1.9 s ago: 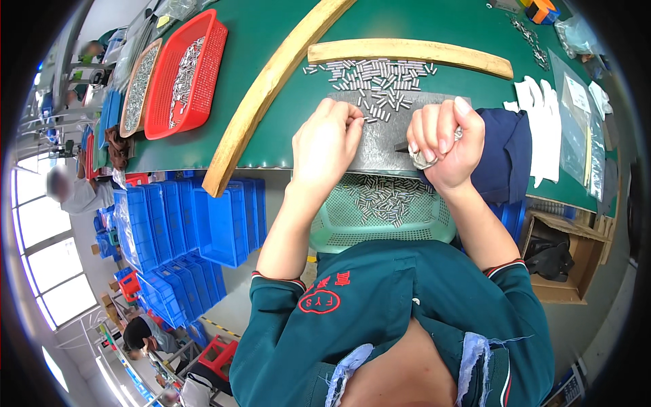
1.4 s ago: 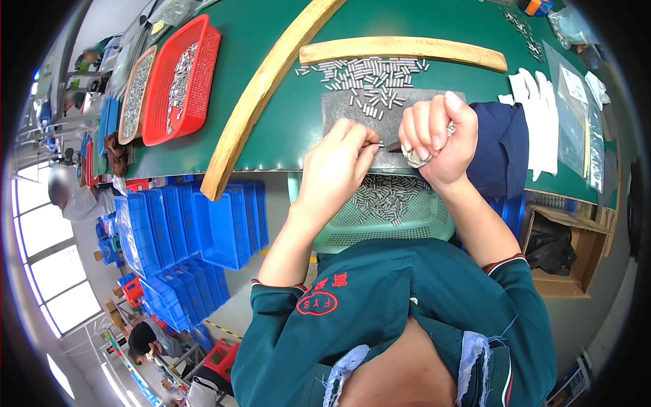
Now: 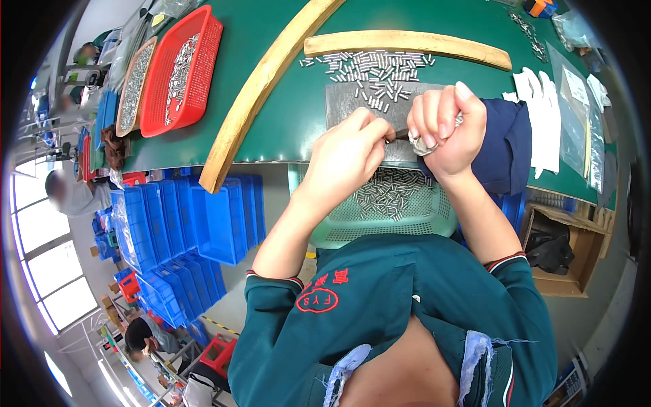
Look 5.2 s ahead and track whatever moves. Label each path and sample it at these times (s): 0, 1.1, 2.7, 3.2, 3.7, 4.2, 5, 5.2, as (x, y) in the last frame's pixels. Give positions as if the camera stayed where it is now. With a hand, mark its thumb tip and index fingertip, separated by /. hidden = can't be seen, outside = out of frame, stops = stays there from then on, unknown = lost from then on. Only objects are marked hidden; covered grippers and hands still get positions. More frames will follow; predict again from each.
small metal tubes: hidden hidden (385, 117) (388, 142) stops
left hand: (381, 142)/(385, 134) (383, 145)/(379, 141) (378, 117)/(373, 109) (379, 147)/(378, 140) (381, 145)/(378, 138) (379, 145)/(376, 138) (377, 147)/(373, 143) (379, 149)/(373, 145)
right hand: (462, 84)/(452, 133) (464, 88)/(453, 137) (465, 85)/(452, 132) (465, 89)/(455, 138) (434, 90)/(431, 141) (451, 87)/(445, 136) stops

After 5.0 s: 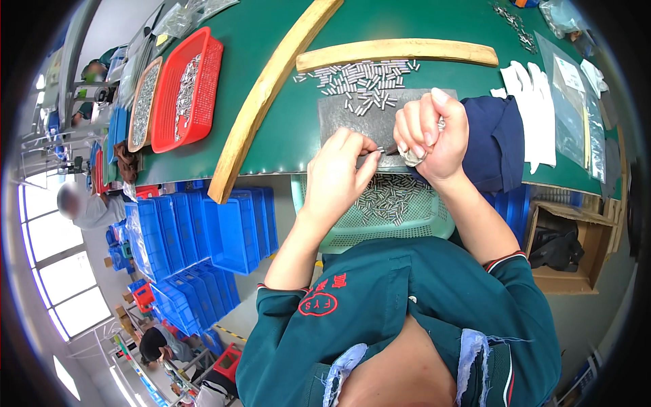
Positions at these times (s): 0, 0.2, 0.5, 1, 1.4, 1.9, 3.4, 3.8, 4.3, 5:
cloth-wrapped deburring tool: (412, 153) (411, 154) (406, 155) (400, 159) (410, 147) (413, 146) (406, 152) (406, 149) (414, 151) (413, 153)
small metal tubes: hidden hidden hidden hidden hidden (370, 135) (383, 146) (379, 145) (379, 148) (383, 149)
left hand: (373, 154)/(368, 151) (375, 156)/(368, 153) (375, 157)/(369, 154) (376, 157)/(370, 154) (365, 133)/(356, 126) (367, 143)/(360, 135) (375, 150)/(373, 145) (375, 149)/(376, 143) (375, 154)/(368, 149) (377, 154)/(374, 149)
right hand: (438, 89)/(438, 138) (436, 91)/(435, 140) (423, 102)/(425, 151) (424, 108)/(426, 154) (440, 83)/(432, 130) (471, 85)/(438, 137) (437, 95)/(432, 145) (431, 90)/(428, 140) (440, 84)/(438, 134) (440, 89)/(436, 139)

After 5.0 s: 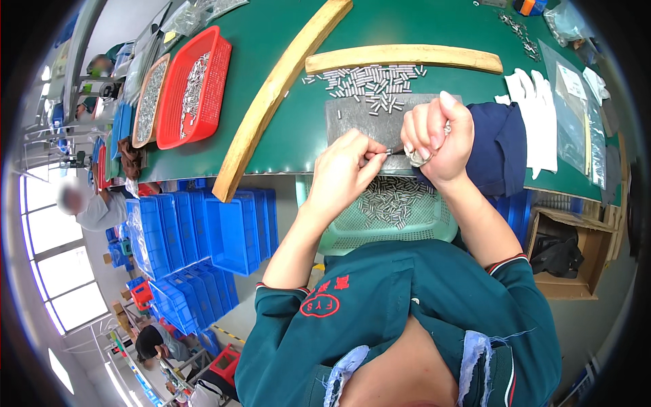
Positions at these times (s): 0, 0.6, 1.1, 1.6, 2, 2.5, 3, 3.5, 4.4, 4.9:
small metal tube: (339, 114) (339, 114) (339, 114) (337, 115) (341, 119) (384, 149) (387, 151) stops
left hand: (382, 157)/(379, 151) (354, 143)/(348, 134) (302, 100)/(295, 100) (336, 109)/(328, 106) (339, 116)/(334, 115) (381, 153)/(377, 147) stops

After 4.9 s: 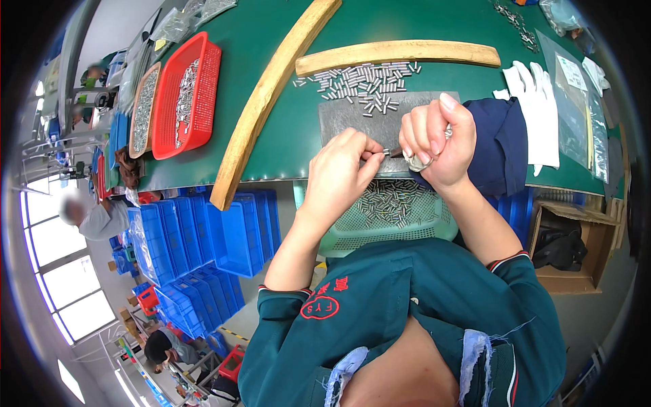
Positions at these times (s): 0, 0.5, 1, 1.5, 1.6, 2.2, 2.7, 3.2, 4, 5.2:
small metal tubes: hidden hidden hidden hidden hidden (380, 137) (384, 148) (384, 148) (381, 156) (386, 154)
left hand: (378, 156)/(372, 152) (379, 158)/(373, 155) (378, 157)/(372, 154) (371, 135)/(367, 126) (367, 119)/(364, 111) (375, 146)/(370, 140) (377, 156)/(371, 153) (377, 156)/(371, 152) (380, 162)/(380, 155) (379, 161)/(372, 158)
right hand: (448, 95)/(444, 148) (423, 100)/(427, 153) (446, 92)/(442, 143) (444, 90)/(441, 141) (442, 91)/(440, 141) (442, 94)/(440, 144) (441, 97)/(439, 150) (448, 92)/(442, 140) (443, 92)/(440, 140) (445, 98)/(440, 149)

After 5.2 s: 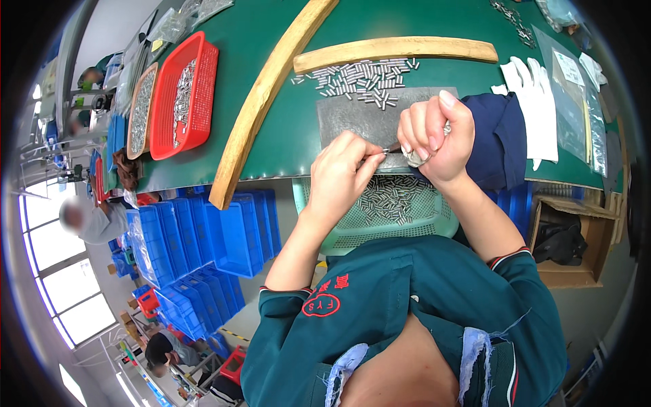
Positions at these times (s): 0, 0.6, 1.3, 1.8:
left hand: (379, 158)/(372, 154) (364, 106)/(355, 102) (379, 156)/(369, 154) (380, 157)/(371, 155)
right hand: (445, 93)/(441, 144) (454, 80)/(449, 128) (446, 89)/(444, 141) (443, 87)/(442, 136)

